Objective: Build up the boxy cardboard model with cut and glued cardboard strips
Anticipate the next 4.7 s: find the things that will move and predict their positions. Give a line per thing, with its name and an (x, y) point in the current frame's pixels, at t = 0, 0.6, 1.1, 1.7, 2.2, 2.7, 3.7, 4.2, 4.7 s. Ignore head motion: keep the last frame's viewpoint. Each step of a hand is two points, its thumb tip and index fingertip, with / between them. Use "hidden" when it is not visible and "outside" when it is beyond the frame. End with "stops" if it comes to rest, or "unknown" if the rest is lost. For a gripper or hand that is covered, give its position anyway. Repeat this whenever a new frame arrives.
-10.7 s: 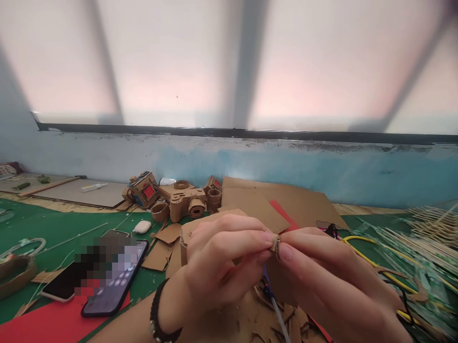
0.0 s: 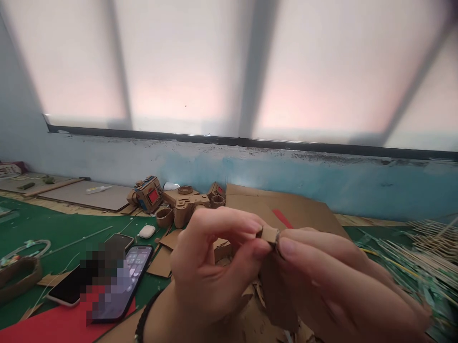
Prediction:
long cardboard strip with small folded end: (277, 286) (286, 273) (279, 275) (287, 273) (286, 267) (291, 266) (284, 251) (286, 228) (284, 224)
left hand: (271, 243)/(260, 232) (263, 207)/(260, 211) (254, 200)/(250, 195) (254, 201)/(248, 201) (254, 201)/(247, 202) (256, 207)/(246, 208) (252, 210)/(250, 211) (257, 210)/(251, 211) (258, 207)/(259, 203)

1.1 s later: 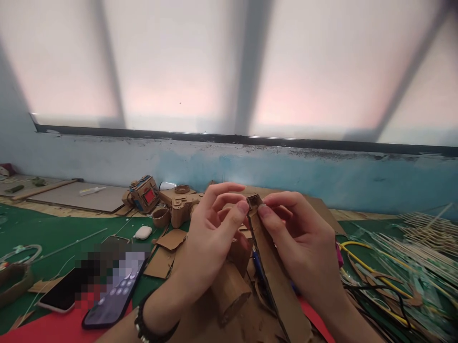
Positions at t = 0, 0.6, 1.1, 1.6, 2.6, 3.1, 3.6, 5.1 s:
long cardboard strip with small folded end: (277, 274) (284, 272) (284, 266) (288, 265) (281, 250) (283, 226) (281, 222) (292, 223)
left hand: (250, 199)/(246, 194) (250, 200)/(245, 200) (251, 200)/(243, 200) (252, 206)/(243, 207) (249, 209)/(247, 210) (253, 209)/(248, 210) (255, 205)/(255, 202) (256, 207)/(258, 209)
right hand: (260, 205)/(260, 211) (258, 205)/(256, 211) (258, 203)/(253, 210) (256, 207)/(251, 215) (254, 211)/(252, 215) (257, 214)/(253, 217) (262, 207)/(259, 206) (266, 209)/(265, 211)

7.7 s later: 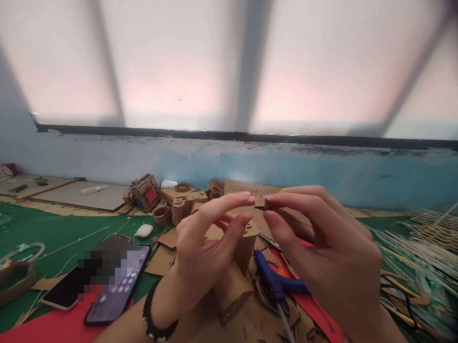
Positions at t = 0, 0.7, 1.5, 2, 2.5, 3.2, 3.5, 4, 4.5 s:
long cardboard strip with small folded end: (295, 224) (282, 220) (280, 213) (280, 214) (275, 208) (276, 209) (276, 192) (279, 181) (281, 180)
left hand: (246, 218)/(253, 198) (245, 208)/(244, 208) (253, 199)/(261, 205) (251, 204)/(262, 199) (249, 201)/(256, 200) (252, 203)/(248, 201) (250, 201)/(247, 200) (250, 201)/(248, 201) (252, 202)/(254, 199)
right hand: (269, 208)/(265, 207) (253, 206)/(251, 208) (264, 208)/(256, 212) (262, 210)/(256, 214) (257, 206)/(253, 208) (261, 209)/(255, 212) stops

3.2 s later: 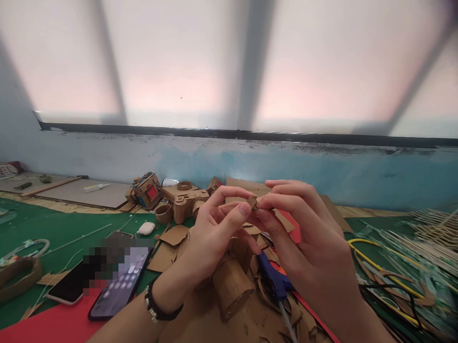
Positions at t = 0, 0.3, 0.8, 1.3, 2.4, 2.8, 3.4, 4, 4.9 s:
long cardboard strip with small folded end: (279, 208) (279, 190) (283, 179) (285, 179) (273, 171) (271, 171) (264, 156) (296, 187) (292, 171)
left hand: (255, 201)/(251, 199) (253, 199)/(249, 198) (253, 200)/(251, 199) (255, 201)/(257, 197) (251, 196)/(255, 187) (250, 193)/(255, 186) (253, 195)/(247, 176) (255, 198)/(249, 190) (254, 198)/(252, 198)
right hand: (264, 207)/(258, 211) (264, 207)/(258, 207) (262, 208)/(257, 207) (263, 208)/(259, 209) (260, 206)/(257, 202) (262, 207)/(251, 197) (260, 206)/(253, 195) (256, 203)/(252, 205) (256, 202)/(254, 201)

